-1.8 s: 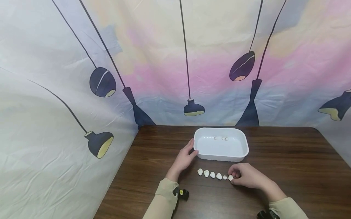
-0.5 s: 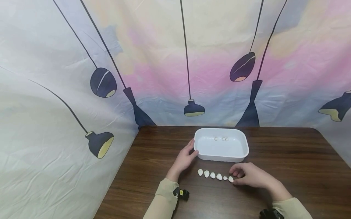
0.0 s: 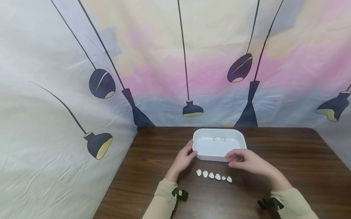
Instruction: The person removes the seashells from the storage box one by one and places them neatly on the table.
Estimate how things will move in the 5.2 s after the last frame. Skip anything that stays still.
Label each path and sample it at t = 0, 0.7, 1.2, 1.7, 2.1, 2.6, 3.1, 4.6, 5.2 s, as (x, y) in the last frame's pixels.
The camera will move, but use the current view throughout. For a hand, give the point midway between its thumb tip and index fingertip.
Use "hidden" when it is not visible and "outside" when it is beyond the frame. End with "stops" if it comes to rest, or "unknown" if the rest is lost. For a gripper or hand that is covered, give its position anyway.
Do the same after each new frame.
small white seashell: (214, 139) (214, 139) (215, 139) (214, 143) (214, 145) (213, 145) (212, 145) (211, 146) (211, 148)
right hand: (224, 163) (212, 143) (211, 142) (210, 145) (210, 146) (208, 146) (208, 145) (206, 148) (207, 150)

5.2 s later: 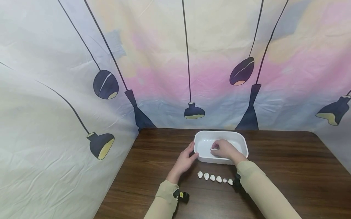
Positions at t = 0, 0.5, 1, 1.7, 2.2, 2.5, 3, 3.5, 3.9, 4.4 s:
small white seashell: (212, 150) (212, 150) (212, 149) (223, 143) (231, 144) (233, 150) (237, 161) (236, 174) (237, 179) (237, 182)
right hand: (208, 152) (206, 151) (207, 152) (218, 144) (226, 145) (228, 151) (232, 162) (232, 175) (233, 183) (232, 184)

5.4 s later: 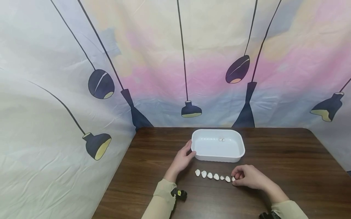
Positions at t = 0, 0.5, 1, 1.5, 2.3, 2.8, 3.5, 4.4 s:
right hand: (229, 182) (230, 182) (230, 181) (227, 172) (216, 142) (216, 145) (214, 145) (212, 146)

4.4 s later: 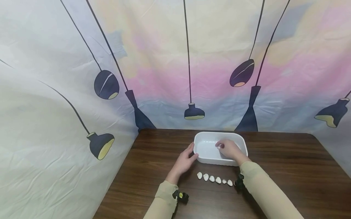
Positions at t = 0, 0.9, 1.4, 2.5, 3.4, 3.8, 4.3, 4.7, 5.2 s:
small white seashell: (219, 147) (219, 148) (219, 144) (241, 173) (242, 183) stops
right hand: (214, 149) (214, 149) (215, 146) (236, 174) (237, 186) (237, 186) (237, 186) (237, 186) (240, 179)

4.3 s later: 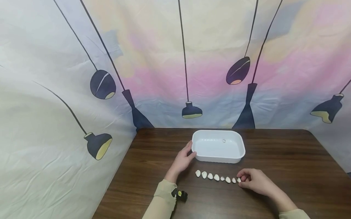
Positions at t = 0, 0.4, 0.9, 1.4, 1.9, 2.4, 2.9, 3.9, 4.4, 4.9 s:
right hand: (235, 183) (235, 183) (238, 176) (227, 149) (220, 143) (221, 142) (220, 145) stops

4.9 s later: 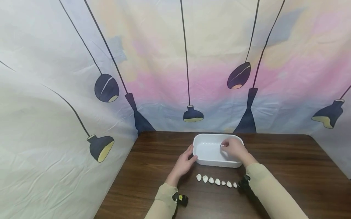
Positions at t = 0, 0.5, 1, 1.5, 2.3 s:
small round white seashell: (222, 145) (232, 148) (241, 162) (244, 178) (245, 184)
right hand: (218, 148) (229, 149) (237, 164) (241, 180) (242, 188)

